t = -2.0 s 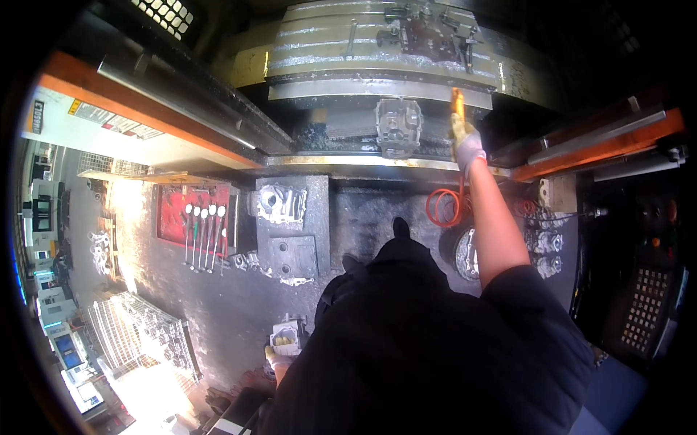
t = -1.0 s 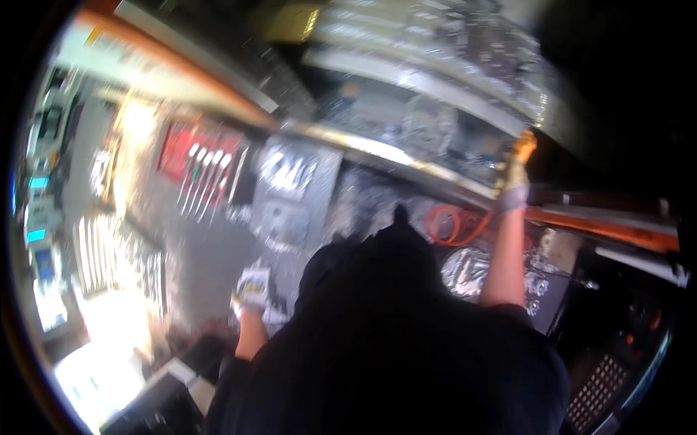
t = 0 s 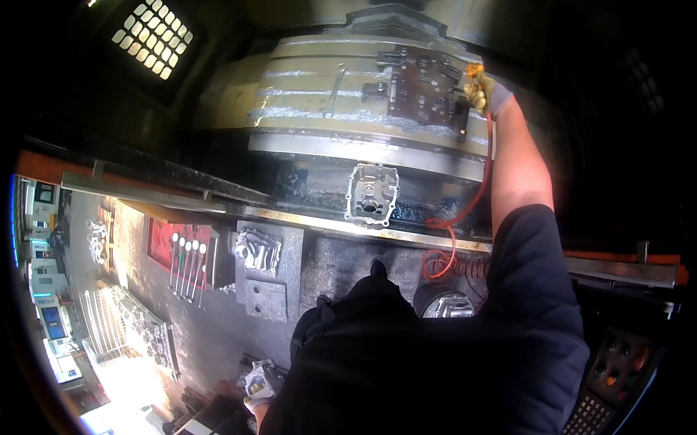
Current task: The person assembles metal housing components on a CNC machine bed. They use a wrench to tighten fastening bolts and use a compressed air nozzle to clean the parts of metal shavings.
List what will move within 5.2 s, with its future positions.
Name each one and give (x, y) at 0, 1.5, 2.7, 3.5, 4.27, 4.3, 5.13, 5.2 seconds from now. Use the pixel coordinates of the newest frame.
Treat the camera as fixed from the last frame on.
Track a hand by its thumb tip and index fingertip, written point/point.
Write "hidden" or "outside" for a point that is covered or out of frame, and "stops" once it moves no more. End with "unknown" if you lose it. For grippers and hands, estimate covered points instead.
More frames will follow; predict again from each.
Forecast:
orange air blow gun: (473, 76) (457, 63) (416, 231) (450, 222) (452, 83) (454, 81) (440, 231) (449, 244)
cast aluminum housing: (261, 382) (276, 393) (244, 352) (241, 343) (263, 382) (263, 383) (239, 351) (238, 347)
left hand: (246, 383)/(256, 372) (254, 398)/(261, 387) (224, 356)/(233, 348) (220, 349)/(230, 341) (241, 388)/(250, 379) (242, 389)/(250, 380) (221, 354)/(231, 349) (220, 351)/(230, 346)
right hand: (479, 72)/(467, 87) (453, 56)/(453, 73) (411, 244)/(405, 249) (450, 242)/(437, 238) (458, 88)/(448, 102) (459, 85)/(449, 99) (436, 247)/(426, 242) (437, 257)/(427, 251)

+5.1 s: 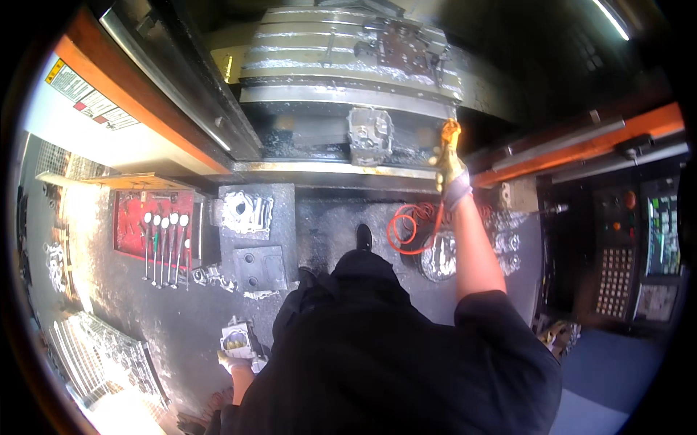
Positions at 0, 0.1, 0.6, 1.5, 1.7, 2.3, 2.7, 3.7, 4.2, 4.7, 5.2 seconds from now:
orange air blow gun: (450, 135) (459, 144) (409, 171) (397, 151) (399, 156) (395, 167) (399, 164) (420, 195) (430, 186) (424, 153) (409, 137)
cast aluminum housing: (237, 339) (235, 335) (242, 338) (267, 339) (262, 332) (253, 340) (257, 345) (251, 328) (251, 325) (254, 343) (265, 362)
left hand: (218, 348)/(227, 339) (215, 345)/(225, 336) (222, 349)/(232, 338) (247, 346)/(255, 337) (242, 339)/(252, 330) (232, 349)/(241, 335) (236, 351)/(247, 341) (227, 329)/(240, 322) (225, 326)/(238, 320) (231, 348)/(243, 340) (245, 371)/(254, 361)
right hand: (451, 146)/(437, 150) (453, 153)/(438, 158) (410, 181)/(411, 190) (400, 155)/(401, 170) (404, 162)/(404, 173) (397, 181)/(397, 184) (401, 175)/(405, 185) (422, 209)/(422, 216) (431, 197)/(430, 209) (423, 160)/(425, 176) (404, 144)/(409, 159)

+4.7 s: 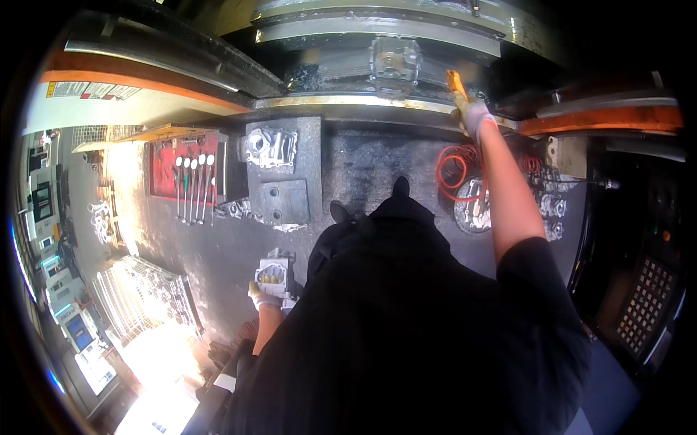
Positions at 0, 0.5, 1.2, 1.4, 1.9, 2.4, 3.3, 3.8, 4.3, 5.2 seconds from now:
orange air blow gun: (455, 86) (439, 67) (415, 79) (421, 98) (395, 158) (345, 171) (327, 183) (323, 186) (341, 183) (441, 159)
cast aluminum housing: (273, 276) (282, 295) (280, 288) (276, 279) (246, 238) (215, 250) (214, 261) (215, 274) (224, 263) (263, 159)
left hand: (251, 280)/(263, 273) (262, 303)/(272, 294) (258, 294)/(269, 287) (253, 284)/(267, 274) (221, 240)/(233, 238) (186, 269)/(202, 271) (185, 278)/(200, 272) (190, 289)/(200, 280) (197, 273)/(209, 271) (278, 170)/(258, 186)
right hand: (453, 95)/(456, 113) (434, 76)/(441, 93) (415, 89)/(421, 106) (424, 111)/(429, 126) (403, 182)/(398, 176) (356, 172)/(372, 184) (336, 191)/(354, 199) (333, 199)/(352, 204) (350, 191)/(369, 197) (446, 166)/(449, 169)

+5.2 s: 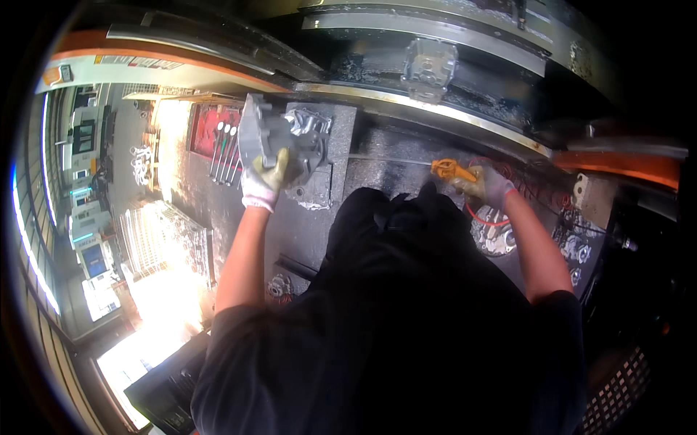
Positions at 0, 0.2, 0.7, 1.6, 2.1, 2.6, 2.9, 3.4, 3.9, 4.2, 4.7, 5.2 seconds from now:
orange air blow gun: (450, 171) (468, 169) (557, 168) (577, 122) stops
cast aluminum housing: (279, 139) (296, 118) (326, 82) (342, 31) (350, 18) outside outside outside outside outside stops
left hand: (288, 151)/(272, 162) (313, 131)/(289, 135) (332, 87)/(320, 98) (361, 51)/(349, 55) (356, 35)/(345, 28) outside outside outside outside outside outside outside
right hand: (453, 179)/(460, 183) (473, 178)/(474, 180) (527, 171)/(528, 161) (427, 55)/(431, 65) (369, 33)/(377, 33) outside outside outside outside outside outside outside

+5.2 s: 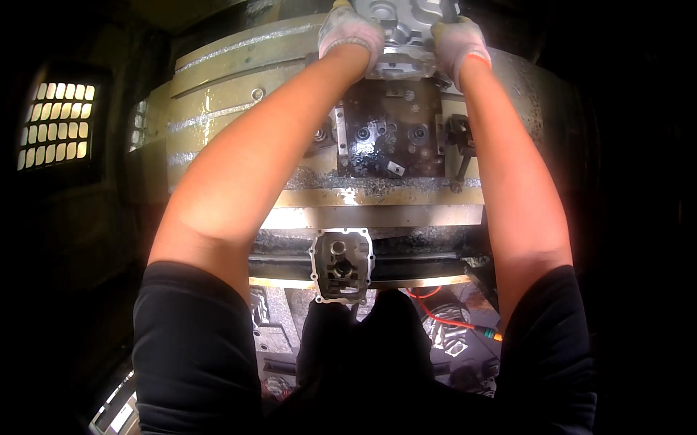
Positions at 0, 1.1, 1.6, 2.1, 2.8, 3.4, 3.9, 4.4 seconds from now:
cast aluminum housing: (403, 28) (356, 19) (366, 21) (373, 28) (413, 22) (414, 20) (413, 21) (415, 27)
left hand: (373, 25)/(345, 20) (332, 34)/(329, 18) (349, 28)/(336, 11) (308, 48)/(318, 40) (358, 18)/(330, 22) (335, 78)/(328, 56) (346, 75)/(341, 52) (359, 54)/(350, 44)
right hand: (430, 36)/(436, 28) (421, 76)/(417, 49) (420, 58)/(421, 44) (420, 51)/(426, 47) (401, 24)/outside (405, 27)/(414, 9) stops

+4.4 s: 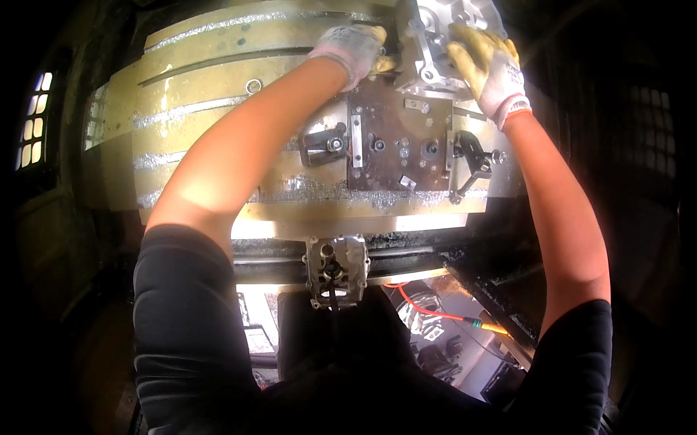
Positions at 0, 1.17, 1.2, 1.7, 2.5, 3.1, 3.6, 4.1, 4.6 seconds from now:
cast aluminum housing: (449, 43) (476, 165) stops
cast aluminum housing: (337, 271) (337, 271) (337, 271) (344, 257) (384, 297) (379, 275) (422, 279) (418, 214) (429, 134)
black fixture clamp: (380, 60) hidden hidden hidden hidden hidden (368, 50) stops
left hand: (384, 59)/(372, 44) (256, 280)/(253, 286) (260, 291)/(257, 294) (333, 284)/(317, 269) (372, 314)/(372, 300) (317, 283)/(308, 262) (403, 300)/(388, 278) (402, 244)/(375, 211) (413, 131)/(396, 114)
right hand: (454, 49)/(459, 28) (508, 119)/(495, 90) (506, 136)/(487, 116) (372, 227)/(368, 218) (426, 325)/(429, 297) (382, 273)/(378, 258) (457, 290)/(460, 268) (468, 221)/(466, 195) (466, 120)/(459, 121)

